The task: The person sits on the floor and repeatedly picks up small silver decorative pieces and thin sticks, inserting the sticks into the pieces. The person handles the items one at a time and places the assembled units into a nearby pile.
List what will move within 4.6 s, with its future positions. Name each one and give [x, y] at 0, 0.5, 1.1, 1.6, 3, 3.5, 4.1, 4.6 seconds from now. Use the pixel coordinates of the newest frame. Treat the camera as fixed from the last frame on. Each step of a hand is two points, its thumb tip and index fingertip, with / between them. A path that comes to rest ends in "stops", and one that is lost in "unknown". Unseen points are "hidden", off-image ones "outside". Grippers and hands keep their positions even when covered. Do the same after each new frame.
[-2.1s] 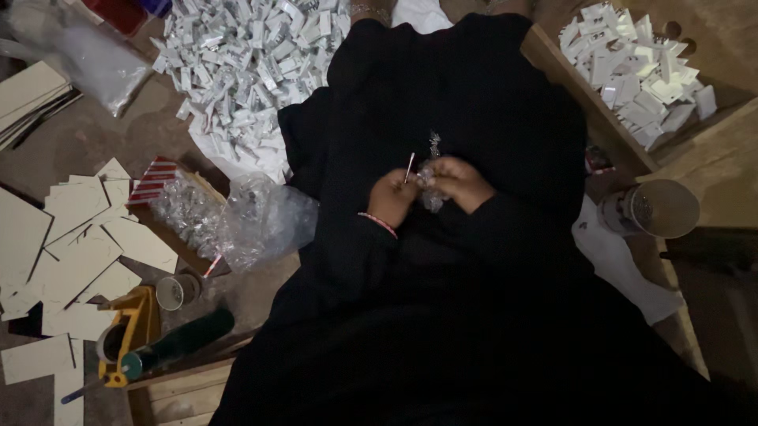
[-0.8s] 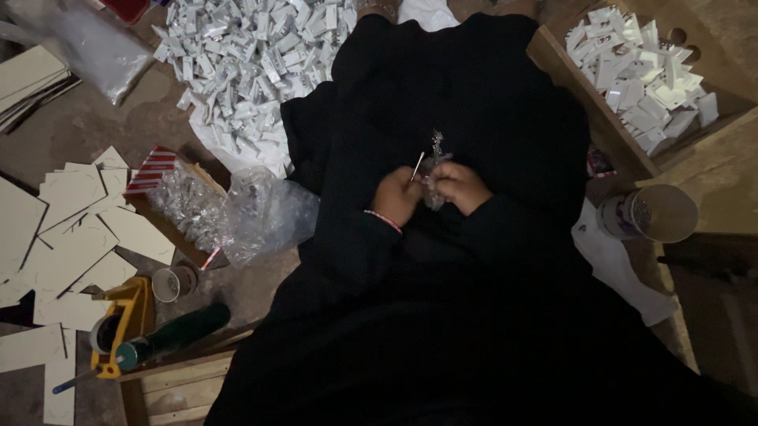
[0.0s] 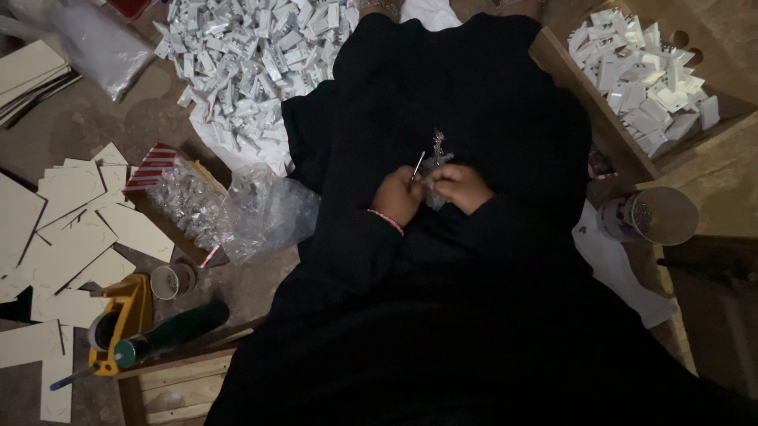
thin stick: [418, 166] [431, 175] hidden hidden hidden [445, 164] [430, 164] [418, 165]
left hand: [419, 183]/[418, 182] [429, 188]/[433, 177] [443, 194]/[446, 183] [441, 190]/[439, 169] [438, 172]/[435, 170] [444, 181]/[447, 180] [435, 172]/[440, 172] [427, 182]/[429, 183]
right hand: [435, 185]/[428, 186] [446, 155]/[439, 158] [442, 176]/[441, 167] [434, 164]/[437, 171] [441, 177]/[444, 176] [446, 179]/[450, 177] [441, 162]/[443, 155] [433, 176]/[429, 171]

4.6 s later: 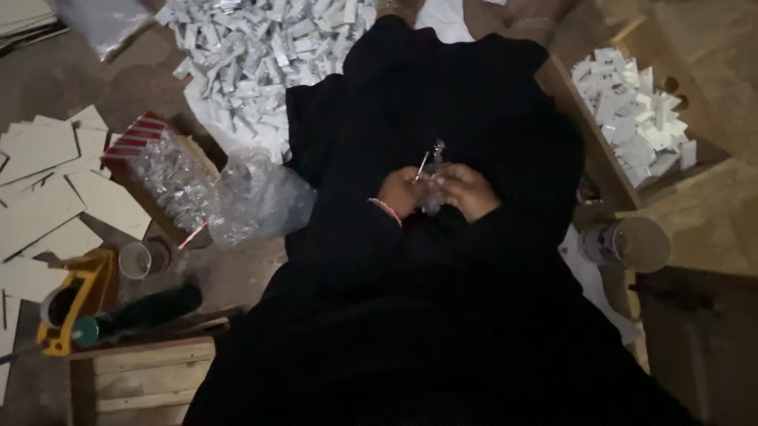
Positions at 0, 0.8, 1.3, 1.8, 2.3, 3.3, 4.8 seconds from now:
left hand: [429, 183]/[430, 185] [432, 188]/[430, 190] [430, 189]/[430, 190] [427, 186]/[429, 188] [426, 184]/[429, 186] [430, 187]/[429, 191] [251, 185]/[250, 174]

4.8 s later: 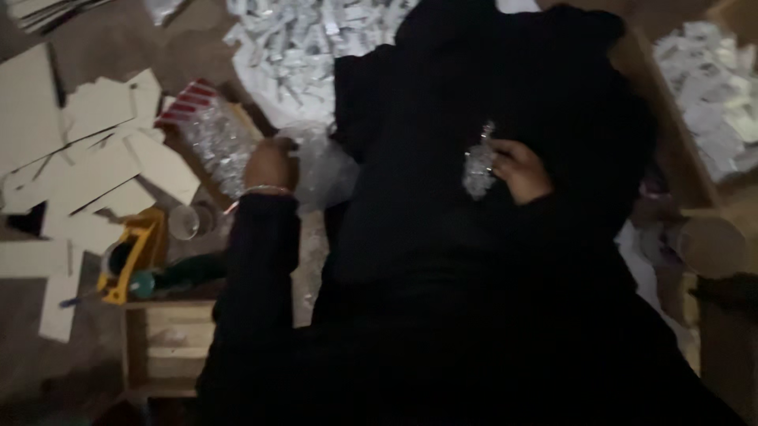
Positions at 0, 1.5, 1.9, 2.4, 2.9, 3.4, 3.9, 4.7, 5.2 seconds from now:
thin stick: hidden [473, 144] [477, 132] [489, 138] [487, 135] [485, 137] [483, 136] [477, 145] [489, 148]
left hand: [293, 159]/[292, 148] [480, 161]/[483, 161] [481, 158]/[483, 151] [493, 155]/[491, 160] [494, 149]/[494, 152] [498, 152]/[497, 154] [493, 153]/[492, 156] [485, 161]/[482, 162] [487, 167]/[493, 152]
right hand: [496, 153]/[493, 146] [499, 153]/[492, 152] [498, 152]/[490, 152] [500, 147]/[499, 155] [497, 157]/[497, 154] [498, 154]/[497, 154] [494, 160]/[495, 139] [495, 164]/[492, 160] [514, 155]/[505, 151]

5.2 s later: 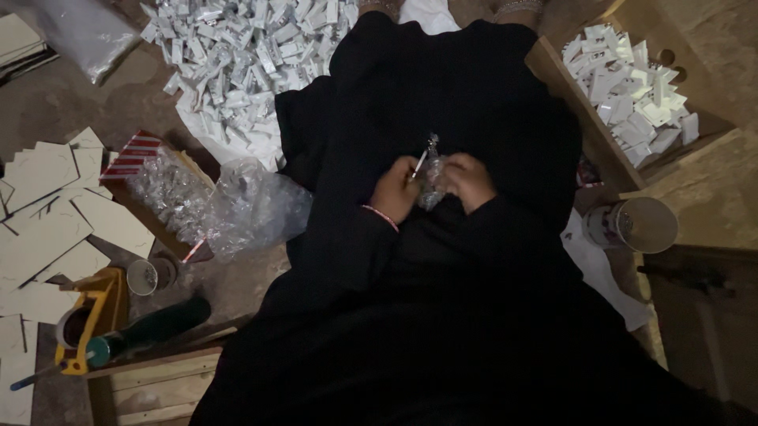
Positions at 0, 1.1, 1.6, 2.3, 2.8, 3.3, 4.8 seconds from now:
thin stick: [419, 163] [435, 168] [411, 158] [427, 168] [438, 185] [414, 168] [414, 166]
left hand: [419, 182]/[424, 167] [425, 186]/[418, 178] [410, 176]/[411, 172] [425, 186]/[421, 184] [434, 204]/[436, 206] [424, 185]/[420, 183] [421, 183]/[420, 184]
right hand: [444, 167]/[436, 164] [436, 173]/[436, 163] [434, 185]/[433, 189] [433, 192]/[430, 190] [437, 178]/[435, 176] [432, 175]/[426, 173] [427, 184]/[425, 181]

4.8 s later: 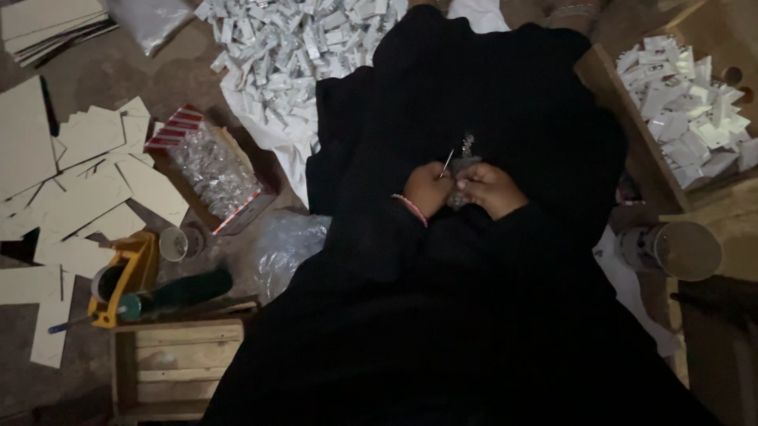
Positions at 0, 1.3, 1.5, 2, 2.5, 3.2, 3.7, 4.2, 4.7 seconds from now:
thin stick: [447, 162] [240, 205] hidden hidden hidden [253, 224] [317, 196] [311, 221] [319, 193]
clear plastic bag of small pieces: [288, 248] [288, 248] [288, 248] [297, 245] [287, 242] [304, 230] [310, 216] [310, 209] [311, 203]
left hand: [452, 179]/[451, 180] [252, 224]/[251, 221] [249, 272]/[224, 279] [276, 288]/[268, 284] [263, 276]/[254, 266] [268, 232]/[259, 231] [317, 215]/[317, 207] [292, 228]/[300, 201] [319, 209]/[322, 191]
right hand: [459, 181]/[457, 178] [450, 192]/[449, 183] [450, 193]/[449, 186] [447, 197]/[449, 190] [443, 193]/[444, 183] [345, 210]/[349, 210] [349, 221]/[350, 223] [356, 212]/[357, 215] [355, 211]/[354, 216]

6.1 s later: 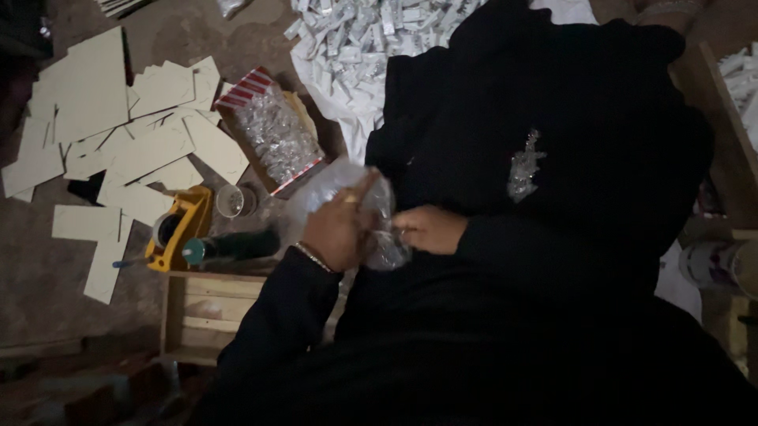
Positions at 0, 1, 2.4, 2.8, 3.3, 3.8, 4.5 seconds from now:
thin stick: [381, 231] hidden hidden [531, 136] [520, 144] [528, 150] [562, 155]
clear plastic bag of small pieces: [355, 213] [345, 220] [346, 178] stops
left hand: [368, 233]/[369, 221] [357, 213]/[354, 202] [519, 172]/[511, 151] [545, 155]/[547, 156] [525, 163]/[532, 164] [528, 161]/[534, 162] [546, 174]/[554, 158]
right hand: [404, 238]/[391, 236] [568, 156]/[568, 147] [549, 165]/[540, 168] [559, 167]/[555, 160] [549, 168]/[545, 166] [544, 170]/[538, 171] [585, 138]/[568, 140]

